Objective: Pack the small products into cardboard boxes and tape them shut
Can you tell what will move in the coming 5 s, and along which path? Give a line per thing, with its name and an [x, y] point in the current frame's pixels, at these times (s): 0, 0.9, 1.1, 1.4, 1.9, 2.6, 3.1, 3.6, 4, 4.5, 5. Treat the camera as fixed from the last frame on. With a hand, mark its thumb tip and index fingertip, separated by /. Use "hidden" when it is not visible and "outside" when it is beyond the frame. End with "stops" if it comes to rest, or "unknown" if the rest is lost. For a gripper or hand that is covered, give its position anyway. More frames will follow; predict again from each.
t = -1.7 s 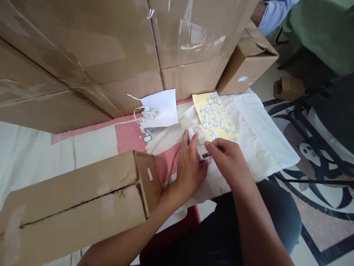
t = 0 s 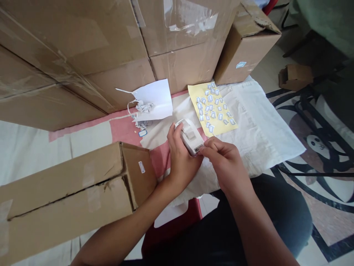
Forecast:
white tape dispenser: [191, 137] [194, 142] [194, 142] [194, 143] [194, 143] [196, 140] stops
left hand: [200, 148]/[183, 124] [208, 153]/[184, 125] [206, 152]/[188, 129] [204, 153]/[193, 133] [206, 152]/[192, 133] [204, 152]/[192, 125] [207, 154]/[192, 127] [205, 155]/[192, 128] [203, 155]/[192, 128] [205, 155]/[192, 128] [205, 153]/[192, 129]
right hand: [200, 150]/[221, 161] [216, 147]/[230, 158] [219, 145]/[232, 156] [218, 145]/[229, 154] [214, 147]/[227, 159] [203, 156]/[219, 174] [205, 154]/[221, 174] [203, 154]/[220, 170] [203, 155]/[215, 170] stops

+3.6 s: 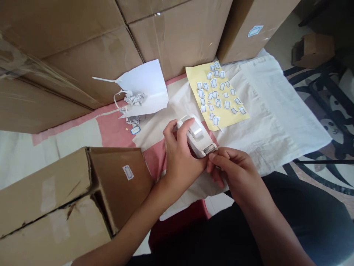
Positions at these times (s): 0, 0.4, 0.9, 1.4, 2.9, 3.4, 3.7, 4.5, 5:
white tape dispenser: [199, 137] [198, 137] [197, 137] [199, 137] [190, 146] stops
strip of clear tape: hidden hidden hidden [213, 152] hidden outside outside outside outside
left hand: [209, 153]/[192, 121] [206, 153]/[192, 122] [209, 152]/[193, 122] [209, 150]/[192, 123] outside outside outside outside outside

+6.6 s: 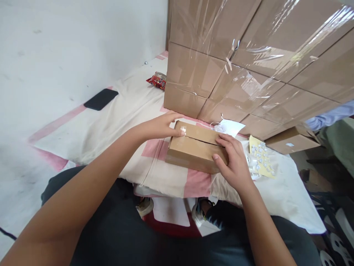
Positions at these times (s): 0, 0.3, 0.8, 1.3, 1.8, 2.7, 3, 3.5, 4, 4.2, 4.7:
taped brown cardboard box: [197, 147] [195, 147] [193, 149] [191, 148] [189, 147] [199, 147] stops
small white label sticker: hidden hidden hidden hidden hidden [236, 207] [214, 208] [207, 198] stops
left hand: [186, 134]/[185, 124] [184, 144]/[183, 124] [186, 131]/[179, 122] unknown
right hand: [214, 154]/[215, 142] [214, 152]/[214, 142] [257, 147]/[250, 144] [257, 151]/[256, 148] [255, 150]/[251, 151] [240, 202]/[233, 196] [217, 202]/[210, 202] [211, 195]/[212, 203] [208, 203]/[210, 204] [208, 204]/[209, 205] [207, 199]/[208, 206]

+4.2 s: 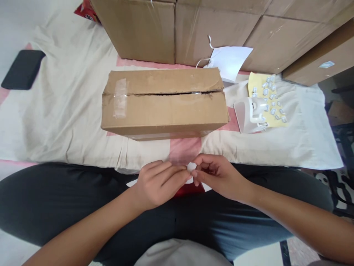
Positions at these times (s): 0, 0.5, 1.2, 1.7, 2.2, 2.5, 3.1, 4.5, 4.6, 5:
small white label sticker: [191, 168] [191, 167] [189, 167] [193, 166] [221, 139] [225, 122] [212, 123] stops
left hand: [186, 174]/[187, 173] [184, 172]/[185, 175] [180, 165]/[180, 169] [176, 160]/[176, 164] [156, 155]/[159, 159] [123, 126]/[125, 131] [111, 111]/[96, 112] unknown
right hand: [188, 179]/[193, 178] [191, 171]/[193, 178] [191, 171]/[196, 178] [193, 170]/[190, 173] [218, 141]/[218, 135] [230, 123]/[224, 125] [216, 126]/[212, 111] [221, 134]/[215, 112] [238, 157]/[218, 145] [239, 163]/[245, 170]

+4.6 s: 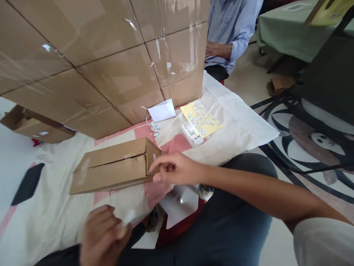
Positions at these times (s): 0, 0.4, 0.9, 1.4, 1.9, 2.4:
left hand: [129, 212]/[116, 225] [167, 200]/[168, 204] [182, 210]/[186, 209] [184, 210]/[185, 211] [182, 212]/[185, 215] [184, 208]/[183, 211]
right hand: [150, 181]/[152, 175] [176, 179]/[179, 182] [209, 128]/[210, 130] [213, 124]/[208, 125] [212, 126]/[208, 125] [163, 177]/[151, 136]

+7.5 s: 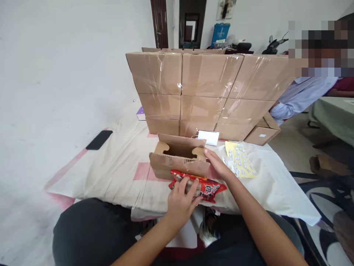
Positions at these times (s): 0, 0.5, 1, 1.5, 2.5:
open brown cardboard box: [180, 157] [178, 152] [179, 155] [185, 165] [185, 163]
red snack bag: [198, 187] [193, 182] [208, 182] [180, 161] [178, 161]
left hand: [198, 194]/[196, 181] [188, 190]/[189, 176] [154, 165]/[158, 165] [156, 182]/[162, 186] [167, 157]/[173, 154]
right hand: [204, 149]/[195, 147] [199, 181]/[201, 174] [230, 167]/[237, 166] [196, 157]/[194, 158] [188, 165]/[187, 173]

